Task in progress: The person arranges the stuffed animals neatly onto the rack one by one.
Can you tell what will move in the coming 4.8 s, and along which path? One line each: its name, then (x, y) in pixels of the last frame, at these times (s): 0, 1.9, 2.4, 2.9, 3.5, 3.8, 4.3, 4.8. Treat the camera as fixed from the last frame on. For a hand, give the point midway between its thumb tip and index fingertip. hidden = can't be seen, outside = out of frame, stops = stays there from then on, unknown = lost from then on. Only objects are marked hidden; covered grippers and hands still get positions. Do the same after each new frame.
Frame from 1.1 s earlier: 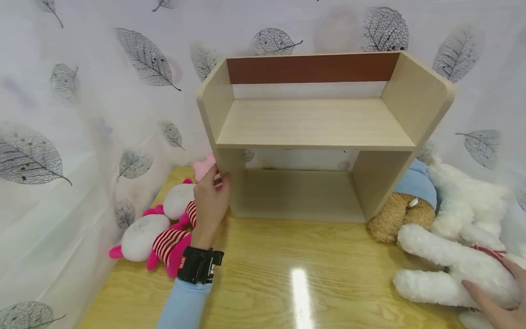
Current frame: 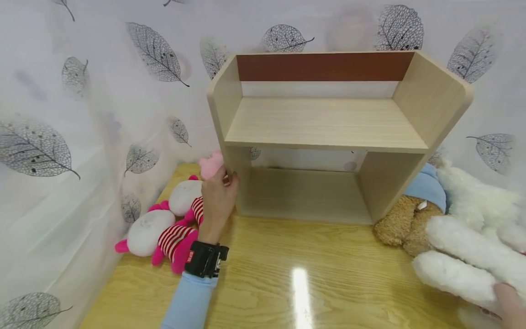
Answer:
white teddy bear in striped sweater: hidden hidden hidden hidden (448, 247) (448, 246) (456, 248) (421, 248)

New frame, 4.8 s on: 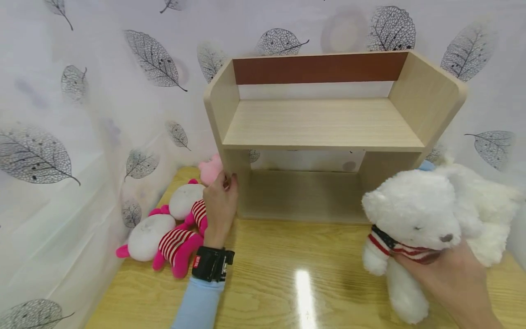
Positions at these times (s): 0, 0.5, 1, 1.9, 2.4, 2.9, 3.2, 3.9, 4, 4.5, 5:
white teddy bear in striped sweater: (419, 245) (345, 215) (314, 196) (273, 180) (265, 176) stops
right hand: (405, 238) (341, 214) (311, 195) (277, 170) (268, 168) (268, 170) (266, 177) (257, 192) (257, 190) (255, 186) (266, 193)

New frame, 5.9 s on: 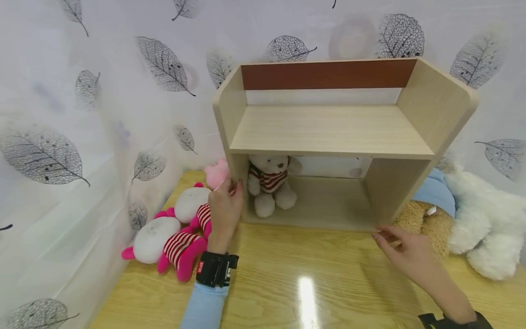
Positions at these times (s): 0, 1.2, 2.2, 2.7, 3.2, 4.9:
brown teddy bear in blue hoodie: (429, 206) (426, 205) hidden hidden hidden (456, 267)
right hand: (373, 233) (411, 230) unknown

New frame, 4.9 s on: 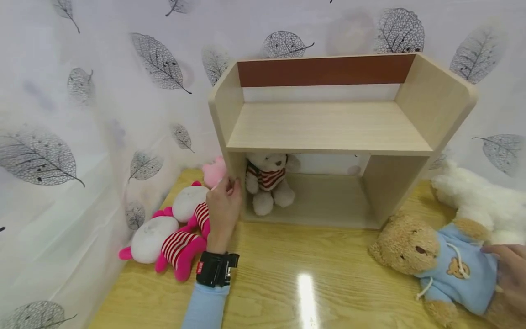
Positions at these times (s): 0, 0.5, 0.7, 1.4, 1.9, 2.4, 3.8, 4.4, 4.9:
brown teddy bear in blue hoodie: (454, 263) (445, 261) (445, 261) (429, 262) (426, 264) (429, 267) (333, 194) (321, 178) (317, 179)
right hand: (487, 261) (453, 263) (454, 264) (438, 270) (435, 273) (436, 268) (335, 182) (323, 163) (322, 160)

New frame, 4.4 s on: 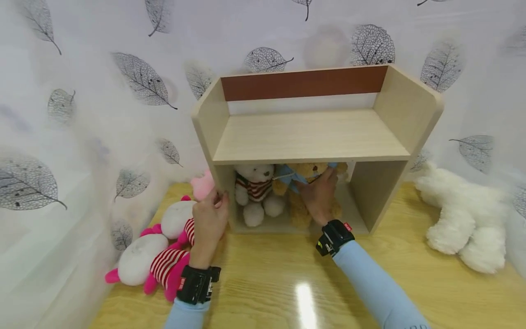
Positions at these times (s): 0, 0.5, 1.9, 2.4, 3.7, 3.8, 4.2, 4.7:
brown teddy bear in blue hoodie: (307, 186) (304, 187) (297, 187) stops
right hand: (309, 170) (308, 168) (295, 199) (294, 194) (336, 234) (350, 236) (417, 226) (434, 226)

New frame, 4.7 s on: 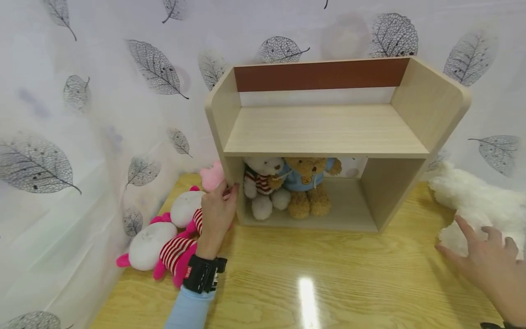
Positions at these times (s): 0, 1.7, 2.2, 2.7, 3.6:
plain white teddy bear: (485, 212) hidden (453, 219) (456, 219) (460, 220)

